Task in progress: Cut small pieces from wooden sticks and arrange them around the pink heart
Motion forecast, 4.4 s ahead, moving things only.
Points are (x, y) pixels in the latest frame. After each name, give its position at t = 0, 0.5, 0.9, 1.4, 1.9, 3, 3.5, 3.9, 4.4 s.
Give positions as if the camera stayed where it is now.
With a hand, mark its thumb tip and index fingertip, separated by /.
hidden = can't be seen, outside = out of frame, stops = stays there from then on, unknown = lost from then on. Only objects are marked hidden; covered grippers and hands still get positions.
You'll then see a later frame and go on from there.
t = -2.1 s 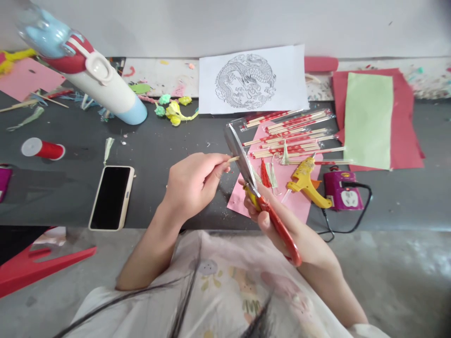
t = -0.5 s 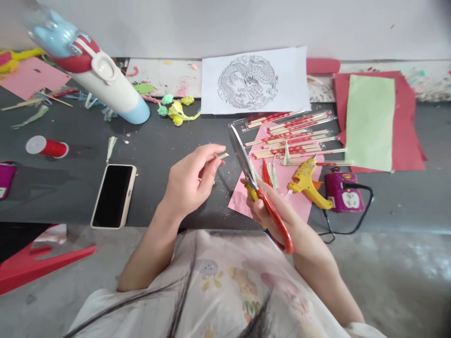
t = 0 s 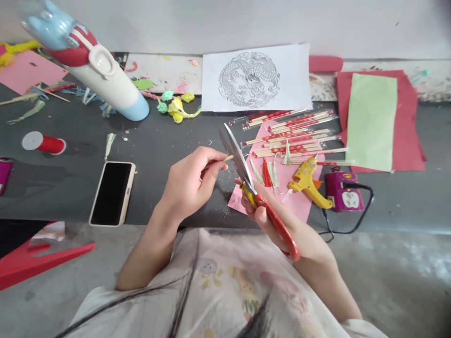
scissors with red and yellow handles: (252, 191) (251, 192) (250, 190) (254, 191) (254, 192) (252, 186) (252, 183) (251, 183) (263, 176)
long wooden stick: (224, 160) (223, 161) (223, 160) (219, 158) (215, 156) (214, 171) (217, 170) (220, 169) (203, 167)
left hand: (221, 164)/(223, 160) (217, 165)/(221, 162) (218, 164)/(222, 160) (215, 164)/(228, 158) (214, 161)/(218, 145) (214, 168)/(222, 170) (217, 168)/(223, 171) (219, 166)/(224, 169) (203, 152)/(210, 145)
right hand: (255, 209)/(236, 184) (248, 207)/(231, 189) (247, 202)/(237, 197) (254, 207)/(236, 192) (253, 209)/(238, 198) (244, 204)/(258, 167) (246, 202)/(255, 168) (246, 200)/(249, 170) (261, 184)/(248, 175)

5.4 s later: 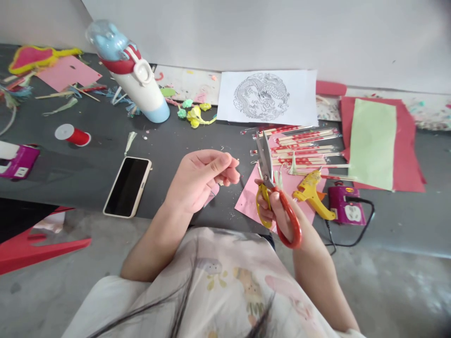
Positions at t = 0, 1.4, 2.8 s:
tiny wooden stick piece: (237, 161) (240, 171) (238, 172)
left hand: (239, 158)/(235, 166) (248, 174)/(239, 171) (243, 172)/(236, 171)

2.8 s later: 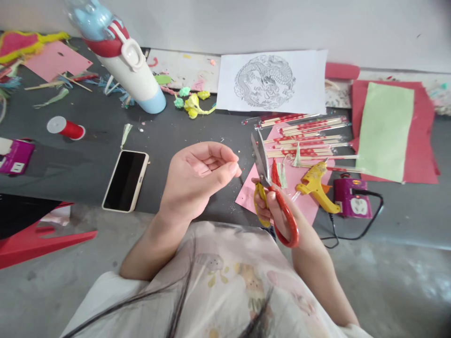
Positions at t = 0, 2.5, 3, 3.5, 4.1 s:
scissors with red and yellow handles: (267, 183) (288, 178) (292, 178) (297, 178) (322, 148)
tiny wooden stick piece: (237, 164) hidden hidden (249, 143) (285, 168)
left hand: (243, 164)/(236, 163) (237, 175)/(237, 178) (238, 150)/(237, 154) (249, 144)/(247, 147) (292, 167)/(278, 176)
right hand: (265, 189)/(251, 184) (285, 187)/(273, 179) (288, 189)/(277, 179) (297, 185)/(280, 178) (292, 170)/(288, 152)

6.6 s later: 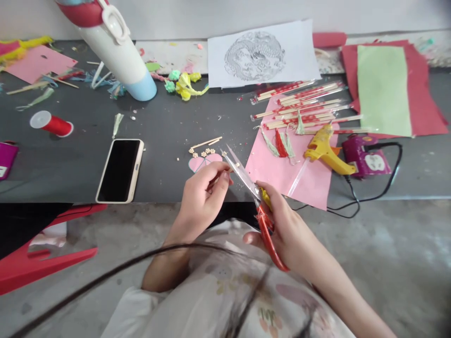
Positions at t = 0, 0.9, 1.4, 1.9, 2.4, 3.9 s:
scissors with red and yellow handles: (258, 197) (255, 194) (260, 188) (260, 187) (258, 187) (268, 162)
long wooden stick: (229, 169) (231, 162) (242, 153) (238, 157) (237, 161) (221, 142)
left hand: (228, 174)/(234, 175) (230, 169)/(231, 175) (236, 162)/(237, 170) (235, 164)/(233, 179) (234, 168)/(234, 175) (335, 199)/(338, 187)
right hand: (242, 229)/(256, 185) (239, 225)/(247, 183) (244, 226)/(251, 177) (237, 223)/(257, 172) (240, 220)/(255, 175) (250, 166)/(250, 167)

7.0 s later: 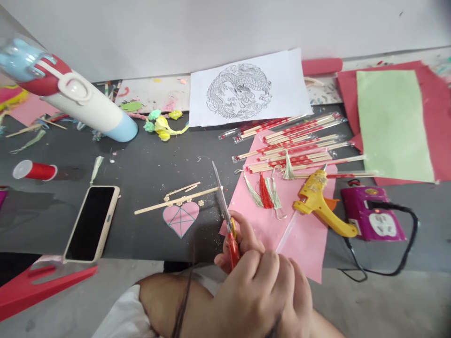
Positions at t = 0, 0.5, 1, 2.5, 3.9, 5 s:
scissors with red and yellow handles: (230, 228) (223, 228) (227, 228) (241, 257) (241, 253) (241, 250)
long wooden stick: hidden hidden (175, 209) (200, 241) (202, 238) (204, 232)
left hand: (285, 276)/(291, 262) (292, 288)/(290, 267) (207, 290)/(225, 278) (196, 247)/(203, 260) (198, 244)/(207, 244) (200, 239)/(208, 242)

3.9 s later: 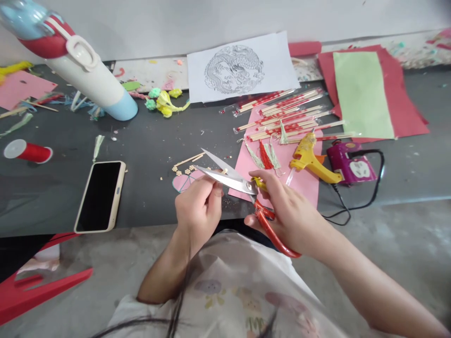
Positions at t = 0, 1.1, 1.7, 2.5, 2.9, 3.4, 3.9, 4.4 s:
left hand: (216, 183)/(223, 184) (216, 183)/(223, 186) (215, 183)/(219, 194) (216, 184)/(217, 200) (218, 182)/(217, 201) (220, 180)/(216, 202) (223, 178)/(220, 202) (223, 179)/(222, 200)
right hand: (244, 215)/(250, 180) (242, 212)/(249, 176) (244, 207)/(249, 182) (239, 208)/(246, 184) (240, 206)/(246, 185) (239, 205)/(245, 185) (246, 207)/(250, 180) (248, 210)/(252, 178)

